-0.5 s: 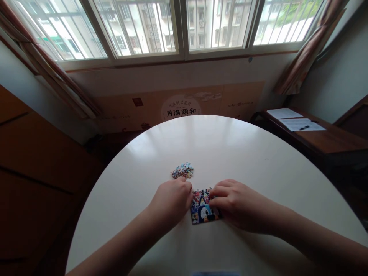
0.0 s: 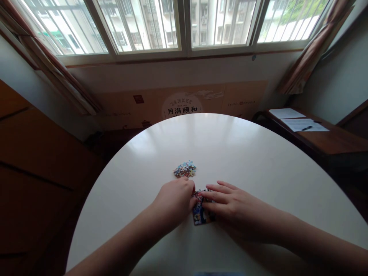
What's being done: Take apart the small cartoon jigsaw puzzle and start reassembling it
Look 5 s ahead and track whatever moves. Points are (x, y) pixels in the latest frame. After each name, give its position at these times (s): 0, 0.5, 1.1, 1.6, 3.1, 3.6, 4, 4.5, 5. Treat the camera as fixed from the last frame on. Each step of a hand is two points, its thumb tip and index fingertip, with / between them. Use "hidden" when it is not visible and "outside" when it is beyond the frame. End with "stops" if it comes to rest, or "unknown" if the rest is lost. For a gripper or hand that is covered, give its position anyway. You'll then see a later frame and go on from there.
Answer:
small jigsaw piece: hidden (195, 195) (178, 167) (178, 168) hidden hidden hidden hidden hidden
small jigsaw piece: hidden hidden hidden hidden (199, 191) (199, 189) (181, 164) (180, 168) (182, 170)
left hand: (194, 197)/(191, 197) (194, 198)/(195, 197) (177, 167)/(179, 167) (178, 167)/(179, 169) (198, 193)/(201, 191) (196, 191)/(202, 190) (179, 167)/(182, 166) (179, 169)/(182, 168) (181, 171)/(184, 170)

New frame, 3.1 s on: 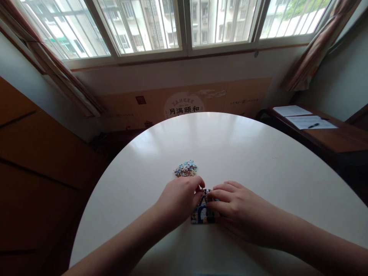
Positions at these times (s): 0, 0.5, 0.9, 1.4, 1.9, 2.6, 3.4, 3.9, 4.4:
small jigsaw piece: (201, 191) (201, 189) (182, 164) (181, 168) (183, 169) hidden hidden hidden hidden
small jigsaw piece: hidden hidden hidden hidden hidden hidden (202, 193) (196, 179) (188, 172)
left hand: (199, 193)/(203, 191) (198, 191)/(203, 190) (180, 166)/(183, 166) (180, 169)/(184, 168) (182, 170)/(185, 170) (194, 180)/(197, 181) (198, 194)/(200, 192) (192, 182)/(193, 180) (188, 173)/(188, 173)

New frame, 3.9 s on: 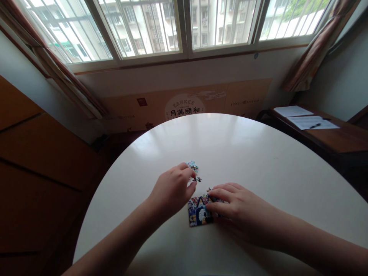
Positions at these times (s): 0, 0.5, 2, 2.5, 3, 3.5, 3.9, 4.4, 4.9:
cartoon blue dog jigsaw puzzle: (204, 210) (204, 210) (204, 212) (206, 213) (204, 217) (204, 216) (202, 216) stops
small jigsaw piece: (197, 179) (189, 172) hidden hidden hidden hidden hidden hidden hidden
left hand: (193, 182)/(194, 181) (189, 174)/(189, 173) (203, 192)/(202, 192) (205, 196)/(207, 195) (205, 198)/(206, 199) (205, 196)/(204, 196) (204, 197)/(203, 195) (202, 199)/(203, 196) (203, 194)/(206, 194)
right hand: (217, 217)/(206, 211) (217, 218)/(206, 212) (224, 218)/(215, 209) (223, 219)/(215, 217) (222, 222)/(210, 218) (221, 221)/(210, 217) (221, 220)/(211, 218) (220, 221)/(212, 219) (220, 222)/(210, 216)

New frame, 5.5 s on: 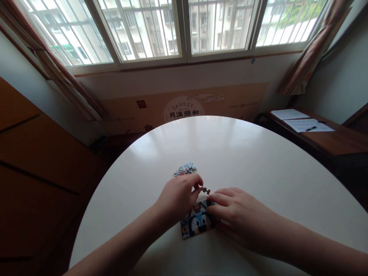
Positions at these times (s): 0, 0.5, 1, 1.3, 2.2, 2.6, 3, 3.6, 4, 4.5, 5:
cartoon blue dog jigsaw puzzle: (198, 220) (205, 216) stops
small jigsaw piece: (202, 189) (203, 184) (208, 190) (207, 188) (189, 173) hidden hidden hidden hidden hidden hidden
small jigsaw piece: (208, 192) (209, 186) (213, 190) (213, 190) (212, 193) (212, 193) (213, 190) (212, 190) (207, 181) (188, 172) hidden
left hand: (198, 189)/(201, 189) (198, 185)/(201, 187) (206, 192)/(209, 193) (206, 190)/(207, 190) (188, 174)/(191, 174) (184, 170)/(186, 170) (212, 193)/(212, 193) (208, 189)/(210, 192) (201, 180)/(202, 183) (186, 172)/(187, 174) (187, 175)/(187, 179)
right hand: (218, 225)/(210, 222) (219, 210)/(219, 214) (216, 193)/(218, 195) (217, 192)/(217, 196) (218, 194)/(214, 196) (217, 195)/(215, 197) (217, 193)/(214, 196) (219, 191)/(217, 194) (220, 189)/(213, 187) (222, 189)/(214, 189) (221, 196)/(212, 197)

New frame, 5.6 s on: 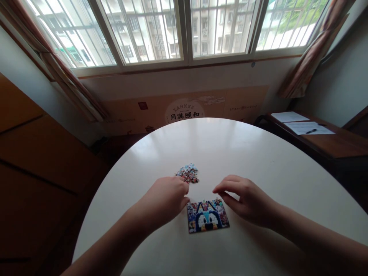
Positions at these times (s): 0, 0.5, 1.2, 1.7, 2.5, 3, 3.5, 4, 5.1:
cartoon blue dog jigsaw puzzle: (208, 216) (207, 216) (208, 211) (207, 210) (208, 208) (208, 208) (210, 209) stops
small jigsaw piece: hidden hidden (195, 201) (196, 197) (190, 184) (181, 170) hidden hidden hidden
left hand: (186, 200)/(183, 204) (191, 206)/(189, 207) (193, 204)/(192, 203) (194, 198)/(196, 201) (188, 182)/(190, 184) (179, 172)/(180, 173) (206, 201)/(204, 193) (201, 200)/(200, 197) (197, 198)/(199, 199)
right hand: (222, 195)/(213, 196) (221, 210)/(211, 214) (220, 212)/(214, 217) (222, 213)/(216, 219) (221, 214)/(214, 219) (221, 212)/(213, 218) (223, 195)/(220, 194) (223, 201)/(221, 199) (225, 202)/(224, 201)

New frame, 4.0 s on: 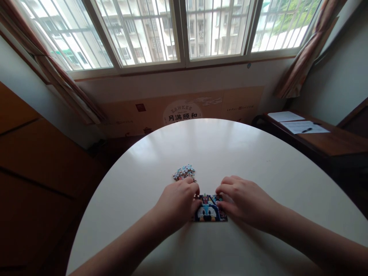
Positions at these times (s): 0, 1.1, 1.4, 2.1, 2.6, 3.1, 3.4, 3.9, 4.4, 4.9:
small jigsaw piece: hidden hidden hidden hidden (193, 193) (193, 192) (194, 192) (185, 174) hidden hidden
left hand: (198, 201)/(197, 198) (195, 199)/(197, 200) (194, 199)/(196, 201) (195, 200)/(196, 202) (191, 196)/(193, 198) (191, 195)/(194, 195) (192, 195)/(196, 196) (183, 176)/(185, 176) (178, 171)/(182, 167) (213, 197)/(214, 192)
right hand: (221, 202)/(218, 199) (223, 202)/(222, 202) (224, 202)/(223, 202) (225, 202)/(224, 205) (223, 202)/(227, 206) (223, 201)/(226, 206) (223, 201)/(225, 207) (222, 201)/(225, 206) (221, 193)/(214, 198) (215, 191)/(211, 183)

